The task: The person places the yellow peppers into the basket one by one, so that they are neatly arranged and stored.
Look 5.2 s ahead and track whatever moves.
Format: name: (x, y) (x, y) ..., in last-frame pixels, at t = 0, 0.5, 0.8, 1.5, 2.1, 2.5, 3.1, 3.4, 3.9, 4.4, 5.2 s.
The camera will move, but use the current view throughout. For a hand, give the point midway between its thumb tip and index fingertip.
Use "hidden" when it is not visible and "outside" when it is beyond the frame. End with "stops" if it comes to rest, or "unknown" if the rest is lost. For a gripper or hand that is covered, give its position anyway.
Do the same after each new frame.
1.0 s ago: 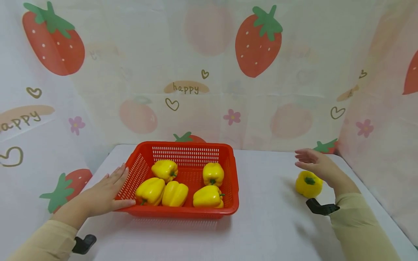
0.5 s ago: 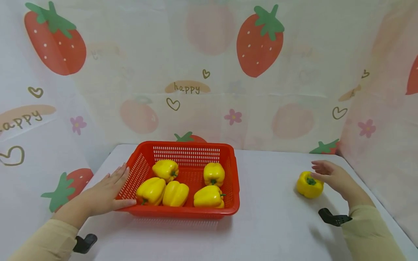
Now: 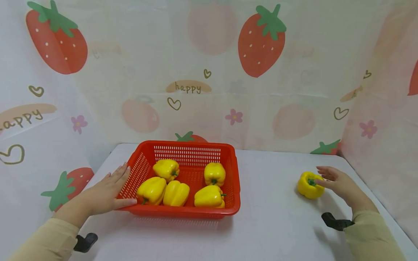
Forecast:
yellow bell pepper: (310, 186) (310, 186) (310, 185) (310, 185) (308, 184) (306, 184) (306, 175) (305, 168) (298, 159) (283, 152) (248, 148)
right hand: (305, 170) (303, 173) (301, 175) (302, 178) (300, 178) (298, 177) (298, 169) (296, 163) (290, 155) (275, 149) (242, 147)

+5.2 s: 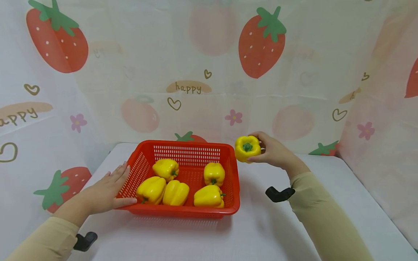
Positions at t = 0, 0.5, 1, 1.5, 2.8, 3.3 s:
yellow bell pepper: (248, 149) (233, 148) (219, 152) (206, 154) (193, 171) (193, 171)
right hand: (242, 148) (228, 147) (215, 150) (203, 153) (196, 154) unknown

